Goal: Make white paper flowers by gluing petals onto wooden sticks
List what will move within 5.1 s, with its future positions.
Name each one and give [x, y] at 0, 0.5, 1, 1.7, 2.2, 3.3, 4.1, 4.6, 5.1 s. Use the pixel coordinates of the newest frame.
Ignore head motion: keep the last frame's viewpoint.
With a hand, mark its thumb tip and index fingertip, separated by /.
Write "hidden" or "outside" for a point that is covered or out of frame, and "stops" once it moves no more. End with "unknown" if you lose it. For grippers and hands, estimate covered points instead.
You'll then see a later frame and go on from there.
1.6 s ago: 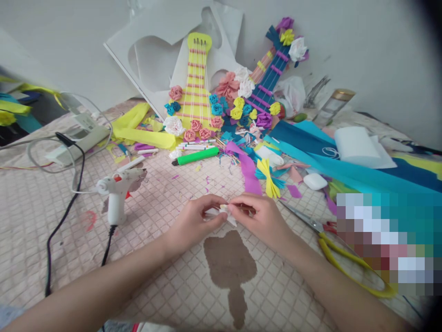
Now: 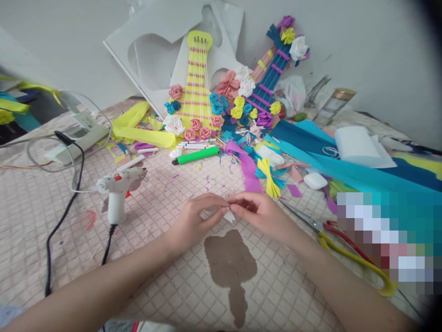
white paper flower: [229, 215] [232, 217] [231, 216] [229, 214] [226, 213] [225, 213] [228, 203] [224, 205] [224, 205]
left hand: [227, 210]/[232, 210] [227, 212]/[232, 210] [224, 210]/[230, 209] [227, 215]/[227, 207] [226, 215]/[229, 208] [225, 212]/[227, 209] [214, 202]/[220, 190] [91, 223]/[63, 215] [136, 206]/[136, 205]

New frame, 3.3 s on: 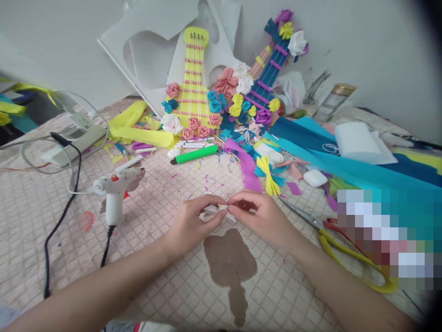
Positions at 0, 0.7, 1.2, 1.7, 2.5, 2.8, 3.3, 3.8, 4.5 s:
white paper flower: [224, 212] [227, 202] [223, 205] [223, 204] [220, 206] stops
white hot glue gun: [115, 189] [115, 189] [115, 189] [121, 191] [200, 248] [205, 248] stops
left hand: [224, 211]/[226, 208] [212, 202]/[219, 189] [88, 225]/[60, 217] [134, 207]/[135, 205] [181, 259]/[191, 250] [188, 256]/[193, 249] [188, 254]/[193, 249] [187, 253]/[192, 250] [189, 254]/[190, 254]
right hand: [230, 208]/[227, 209] [233, 199]/[233, 202] [232, 202]/[231, 203] [232, 202]/[231, 203] [230, 203]/[228, 204] stops

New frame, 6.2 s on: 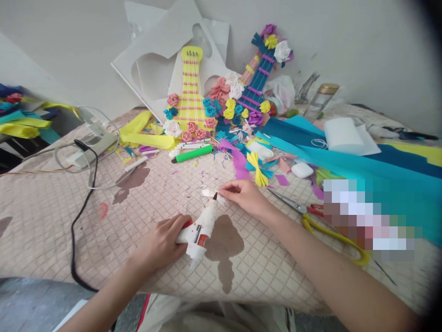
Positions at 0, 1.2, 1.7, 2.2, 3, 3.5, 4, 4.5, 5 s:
white hot glue gun: [199, 231] [199, 229] [189, 228] [117, 182] [121, 186] stops
left hand: [184, 233]/[191, 225] [184, 233]/[193, 220] [184, 234]/[191, 222] [132, 194]/[129, 201] [139, 222]/[143, 204] [220, 198]/[214, 190] stops

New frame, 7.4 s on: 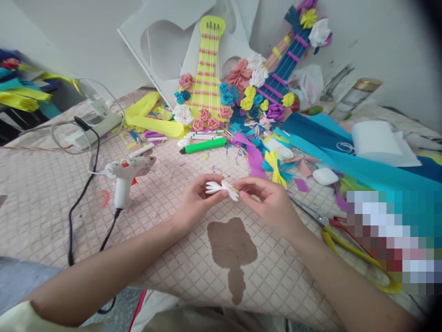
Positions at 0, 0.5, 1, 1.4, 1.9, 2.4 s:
left hand: [229, 192]/[224, 182] [227, 190]/[221, 180] [223, 187]/[218, 177] [221, 186]/[217, 177] stops

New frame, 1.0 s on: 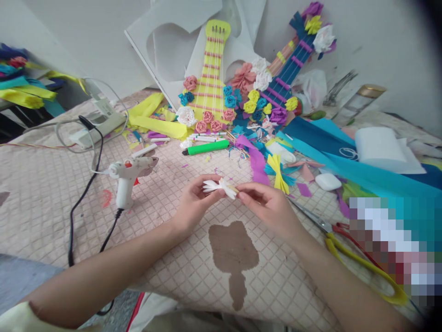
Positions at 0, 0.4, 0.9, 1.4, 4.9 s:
white paper flower: [220, 187] [219, 186] [219, 186] [218, 186] [225, 161]
thin wooden stick: [234, 188] [236, 188] [237, 189] [238, 191] [254, 204]
left hand: [226, 190]/[221, 180] [225, 189]/[220, 180] [224, 188]/[220, 180] [223, 187]/[220, 180] [222, 167]/[215, 161]

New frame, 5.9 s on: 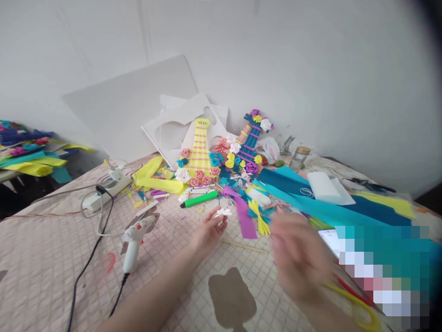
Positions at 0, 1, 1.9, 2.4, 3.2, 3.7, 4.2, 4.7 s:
white paper flower: [223, 213] [232, 231] [234, 234] [235, 235] [237, 237] [237, 242] [241, 247] [240, 242]
left hand: [223, 217]/[219, 209] [233, 232]/[230, 225] [237, 236]/[234, 229] [238, 239]/[236, 233] [236, 240]/[239, 236] [236, 244]/[242, 237] [240, 249]/[243, 229] [240, 246]/[242, 233]

